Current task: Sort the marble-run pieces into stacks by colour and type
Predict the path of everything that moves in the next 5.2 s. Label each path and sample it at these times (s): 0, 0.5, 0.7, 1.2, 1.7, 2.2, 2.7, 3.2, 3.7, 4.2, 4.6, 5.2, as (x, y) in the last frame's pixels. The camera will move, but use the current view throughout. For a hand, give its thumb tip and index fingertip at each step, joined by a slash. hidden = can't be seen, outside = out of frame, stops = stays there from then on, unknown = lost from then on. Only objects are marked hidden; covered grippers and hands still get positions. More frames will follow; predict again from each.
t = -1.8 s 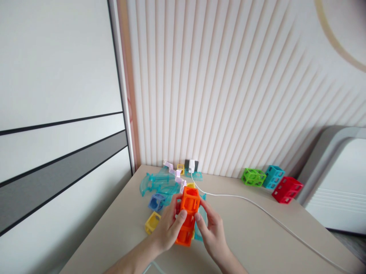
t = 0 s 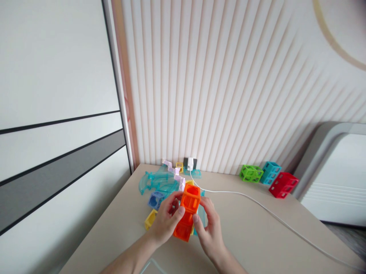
orange cube stack: (188, 213) (189, 213) (189, 211) (183, 210) (180, 212) (182, 215) (187, 210) (187, 210) (188, 211) (194, 206) (189, 198) (187, 199)
left hand: (184, 206)/(187, 197) (185, 209)/(187, 197) (186, 211)/(188, 197) (174, 193)/(186, 196) (175, 198)/(187, 196) (184, 203)/(190, 196) (185, 203)/(190, 194) (182, 199)/(189, 195) (182, 201)/(190, 196) (189, 211)/(191, 192) (182, 201)/(187, 191) (182, 203)/(189, 192)
right hand: (194, 214)/(192, 201) (196, 215)/(193, 201) (197, 216)/(193, 202) (192, 211)/(190, 202) (188, 216)/(188, 206) (192, 210)/(191, 198) (196, 205)/(192, 200) (192, 207)/(191, 204) (193, 209)/(192, 207) (202, 201)/(196, 198) (195, 205)/(192, 194) (191, 209)/(186, 203)

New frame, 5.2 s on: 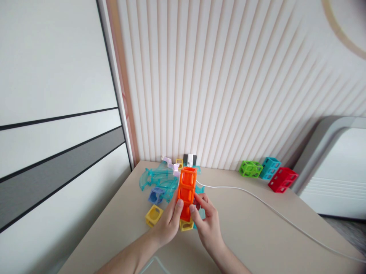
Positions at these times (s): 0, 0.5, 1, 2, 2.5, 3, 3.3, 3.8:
orange cube stack: (186, 194) (187, 189) (190, 189) (305, 200) stops
left hand: (182, 198)/(189, 188) (183, 198)/(181, 183) (188, 208)/(183, 187) (189, 214)/(197, 213) (182, 203)/(190, 203) (157, 177)/(160, 173) (159, 180)/(163, 177) (158, 181)/(161, 182)
right hand: (190, 204)/(186, 198) (188, 208)/(190, 190) (193, 206)/(195, 190) (292, 205)/(301, 208) (289, 204)/(305, 207) (275, 201)/(275, 191) (220, 221)/(211, 216) (201, 191)/(196, 189)

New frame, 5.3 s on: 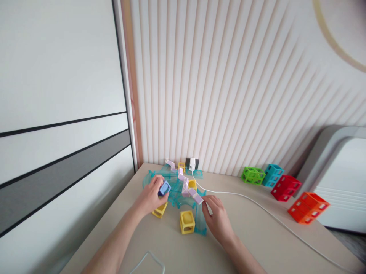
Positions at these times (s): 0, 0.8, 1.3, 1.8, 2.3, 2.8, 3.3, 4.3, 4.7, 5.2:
blue cube: (164, 188) (162, 176) (180, 200) (193, 207) (310, 220) (329, 242) stops
yellow cube: (160, 210) (160, 210) (160, 210) (160, 210) (160, 210) (160, 210) (160, 210) (163, 218) (179, 209) (174, 190)
left hand: (165, 191)/(165, 186) (160, 181)/(161, 175) (171, 201)/(176, 205) (177, 212)/(182, 219) (168, 194)/(173, 193) (167, 192)/(171, 188) (170, 192)/(174, 189) (164, 189)/(162, 200) (168, 206)/(176, 195) (175, 199)/(175, 185)
right hand: (204, 202)/(199, 202) (204, 203)/(198, 201) (194, 210)/(193, 196) (189, 218)/(193, 214) (307, 224)/(311, 219) (324, 241)/(326, 238) (278, 226)/(274, 220) (159, 226)/(157, 225) (185, 222)/(177, 214) (191, 218)/(186, 208)

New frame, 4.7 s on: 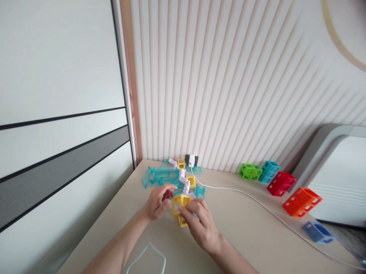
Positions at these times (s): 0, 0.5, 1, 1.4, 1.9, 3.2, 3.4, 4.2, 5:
yellow cube: (181, 205) (174, 187) (169, 182) (172, 188) (160, 184) (177, 193) (177, 192) (176, 199) (182, 211)
yellow cube: (182, 221) (182, 221) (184, 213) (184, 213) (183, 209) (195, 198) (196, 197) (201, 199) (200, 201)
left hand: (169, 202)/(177, 191) (175, 195)/(175, 181) (165, 186)/(165, 173) (167, 191)/(168, 177) (156, 187)/(154, 176) (173, 195)/(173, 181) (174, 195)/(172, 179) (172, 197)/(177, 184) (179, 212)/(188, 196)
right hand: (186, 216)/(178, 209) (191, 213)/(187, 203) (182, 219)/(178, 213) (185, 222)/(179, 214) (184, 222)/(181, 207) (205, 194)/(195, 190) (207, 193)/(197, 188) (210, 195)/(205, 188) (208, 196)/(203, 190)

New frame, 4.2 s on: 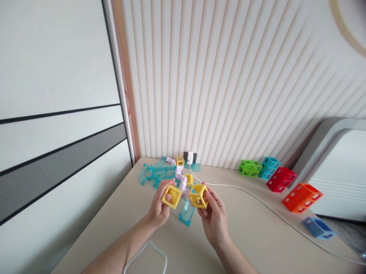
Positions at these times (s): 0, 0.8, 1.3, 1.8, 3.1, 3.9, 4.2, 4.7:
yellow cube: (172, 196) (178, 209) (176, 208) (174, 201) (168, 193) (170, 194) (176, 200) (177, 202)
yellow cube: (198, 196) (197, 198) (192, 194) (194, 194) (186, 202) (184, 200) (189, 209) (190, 215)
left hand: (168, 194)/(173, 182) (175, 210)/(185, 194) (173, 207)/(182, 193) (171, 200)/(177, 186) (166, 189)/(172, 186) (166, 191)/(171, 185) (173, 197)/(179, 189) (175, 202)/(183, 186)
right hand: (207, 192)/(202, 185) (205, 193)/(200, 187) (199, 198)/(197, 182) (197, 198)/(198, 181) (189, 216)/(186, 198) (186, 217)/(186, 201) (181, 214)/(186, 195) (188, 216)/(188, 201)

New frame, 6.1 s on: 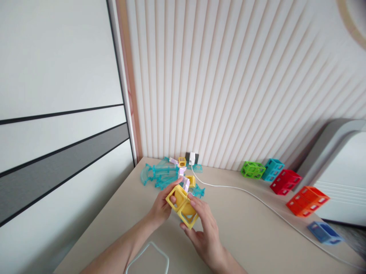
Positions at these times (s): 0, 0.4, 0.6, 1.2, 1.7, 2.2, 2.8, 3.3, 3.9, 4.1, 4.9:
yellow cube: (177, 199) (180, 198) (189, 189) (183, 192) (185, 185) (193, 192) (196, 194) (193, 196) (195, 200) (193, 199) (195, 203)
yellow cube: (189, 214) (194, 211) (201, 203) (193, 209) (185, 206) (192, 212) (191, 214) (188, 215) (191, 221) (188, 220) (191, 225)
left hand: (175, 198)/(183, 181) (178, 200)/(184, 182) (180, 199)/(179, 184) (180, 202)/(181, 195) (175, 196)/(180, 190) (182, 199)/(185, 196) (184, 196)/(186, 189) (183, 193)/(184, 198) (182, 199)/(183, 202) (181, 196)/(181, 201) (183, 200)/(183, 203)
right hand: (186, 222)/(190, 203) (191, 220)/(196, 200) (196, 212)/(204, 194) (187, 222)/(197, 199) (200, 212)/(194, 198) (196, 205)/(193, 196) (197, 204)/(195, 200) (194, 205)/(192, 201) (188, 210)/(190, 201) (190, 211)/(189, 202) (190, 213)/(187, 203)

